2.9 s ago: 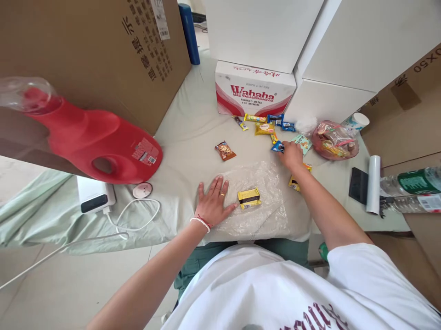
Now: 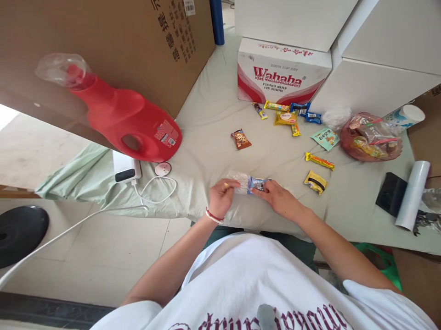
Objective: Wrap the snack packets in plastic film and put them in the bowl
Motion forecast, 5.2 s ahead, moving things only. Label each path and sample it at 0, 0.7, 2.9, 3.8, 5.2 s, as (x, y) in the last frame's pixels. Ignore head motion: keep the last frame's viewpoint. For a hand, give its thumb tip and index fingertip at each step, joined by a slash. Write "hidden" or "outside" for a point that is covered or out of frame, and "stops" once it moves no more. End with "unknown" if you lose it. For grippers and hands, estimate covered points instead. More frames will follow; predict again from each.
clear plastic film sheet: (249, 184) (265, 186) (382, 150) hidden (389, 149)
clear plastic film sheet: hidden hidden hidden (349, 109) (270, 202)
left hand: (230, 184)/(240, 184) (257, 185)/(261, 186) (232, 198)/(237, 192) (232, 199)/(237, 195) (261, 200)/(255, 194)
right hand: (264, 196)/(250, 191) (262, 200)/(251, 196) (397, 152)/(391, 145) (381, 102)/(377, 101) (284, 186)/(283, 190)

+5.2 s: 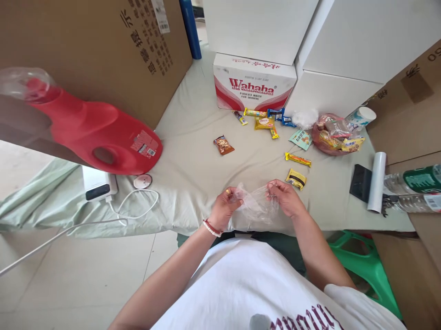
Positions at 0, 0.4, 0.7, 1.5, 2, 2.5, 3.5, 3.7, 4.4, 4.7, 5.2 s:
clear plastic film sheet: (254, 202) (252, 191) (246, 194) (246, 191) (240, 187) (247, 183) (245, 193) stops
brown snack packet: (223, 145) (223, 145) (223, 145) (223, 145) (223, 145) (223, 145) (296, 174) (299, 175) (240, 186) (241, 187) (246, 186)
yellow snack packet with black stripe: (296, 179) (296, 179) (296, 179) (296, 179) (296, 179) (296, 179) (294, 177) (298, 178) (238, 190) (239, 191) hidden
left hand: (247, 201)/(241, 196) (219, 204)/(210, 210) (228, 183)/(227, 173) (233, 180)/(230, 186) (205, 176)/(209, 173) (232, 210)/(228, 180) (222, 189)/(228, 179) (231, 203)/(228, 180) (232, 210)/(226, 176) (228, 207)/(224, 176) (207, 199)/(224, 188)
right hand: (266, 185)/(267, 190) (288, 174)/(288, 180) (277, 176)/(273, 180) (264, 180)/(264, 180) (262, 175)/(266, 181) (276, 161)/(276, 162) (289, 179)/(302, 173) (296, 179)/(304, 171) (242, 196)/(235, 177) (243, 195)/(237, 181) (258, 209)/(253, 192)

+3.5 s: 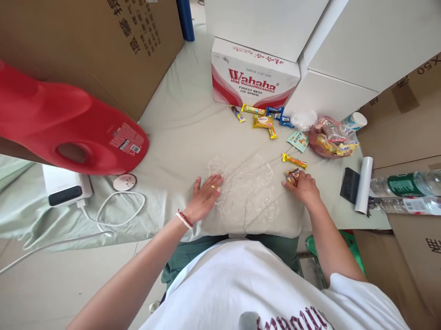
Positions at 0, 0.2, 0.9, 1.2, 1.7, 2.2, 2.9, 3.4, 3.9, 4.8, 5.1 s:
clear plastic film sheet: (248, 192) (248, 192) (248, 192) (248, 192) (248, 192) (249, 190) (236, 181) (241, 183) (233, 182) (239, 188) (254, 193)
brown snack packet: (293, 176) (296, 177) (238, 188) (239, 189) (246, 189) (246, 189) (243, 187) (245, 187) (243, 187) (239, 187) (249, 191)
yellow snack packet with black stripe: (292, 180) (296, 181) (238, 197) (239, 197) hidden hidden hidden hidden hidden hidden hidden
left hand: (219, 191)/(225, 180) (227, 206)/(225, 180) (228, 212)/(222, 177) (224, 209)/(220, 176) (203, 201)/(221, 189) (222, 206)/(220, 205) (214, 183)/(212, 183) (236, 199)/(249, 186) (235, 200)/(247, 189) (224, 184)/(221, 182) (245, 197)/(250, 193)
right hand: (286, 181)/(298, 175) (293, 181)/(301, 173) (240, 198)/(233, 178) (241, 197)/(235, 182) (258, 213)/(252, 196) (271, 206)/(263, 206) (251, 185)/(244, 182) (249, 171)/(243, 165) (244, 180)/(243, 183) (242, 200)/(230, 194) (250, 214)/(239, 210)

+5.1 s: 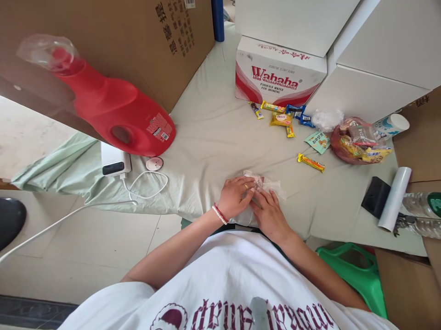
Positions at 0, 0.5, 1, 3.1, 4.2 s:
clear plastic film sheet: (260, 186) (259, 185) (250, 179) hidden hidden
brown snack packet: (258, 185) (256, 183) (250, 179) hidden hidden
left hand: (252, 191)/(258, 187) (248, 195)/(259, 190) (250, 198)/(260, 191) (223, 194)/(229, 190) (254, 195)/(247, 191)
right hand: (255, 208)/(246, 202) (270, 184)/(273, 179) (258, 174)/(255, 176) unknown

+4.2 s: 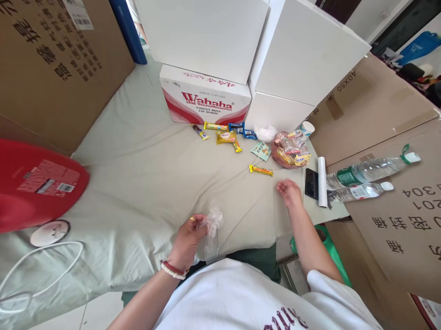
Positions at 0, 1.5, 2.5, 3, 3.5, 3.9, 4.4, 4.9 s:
clear plastic film sheet: (211, 227) (219, 223) (216, 220) (226, 225) (234, 220) (231, 214) (225, 208) (224, 215)
left hand: (215, 224)/(208, 221) (212, 233)/(211, 219) (180, 224)/(169, 226) (208, 219)/(210, 208) (213, 223)/(208, 203) (204, 214)/(202, 197) (188, 209)/(189, 198) (208, 222)/(212, 204)
right hand: (284, 178)/(283, 180) (231, 215)/(231, 212) (240, 203)/(243, 204) (245, 208)/(244, 208) (234, 204)/(233, 186) (248, 184)/(251, 181) (221, 239)/(212, 233) (239, 235)/(229, 226)

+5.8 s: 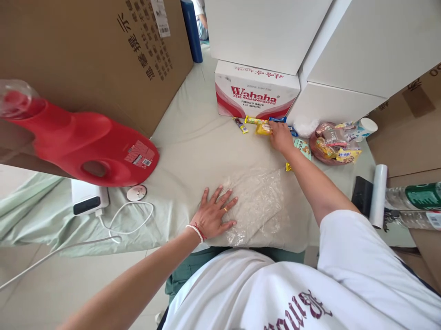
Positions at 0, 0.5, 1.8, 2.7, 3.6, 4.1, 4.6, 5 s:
clear plastic film sheet: (256, 205) (256, 205) (248, 195) (251, 194) (247, 200) (251, 198) (238, 190) (235, 188)
golden yellow snack packet: (265, 128) (252, 202) (247, 201) (247, 198) (243, 198) (250, 198) (238, 190) (234, 188)
left hand: (235, 223)/(238, 200) (236, 226)/(230, 192) (224, 226)/(230, 213) (244, 210)/(250, 202) (226, 194)/(222, 191) (244, 209)/(250, 199) (241, 208)/(246, 206) (213, 218)/(219, 215)
right hand: (271, 136)/(269, 124) (258, 190)/(256, 188) (265, 227)/(262, 212) (254, 178)/(251, 175) (246, 208)/(239, 208) (264, 206)/(257, 200) (245, 186)/(243, 187) (231, 198)/(233, 188)

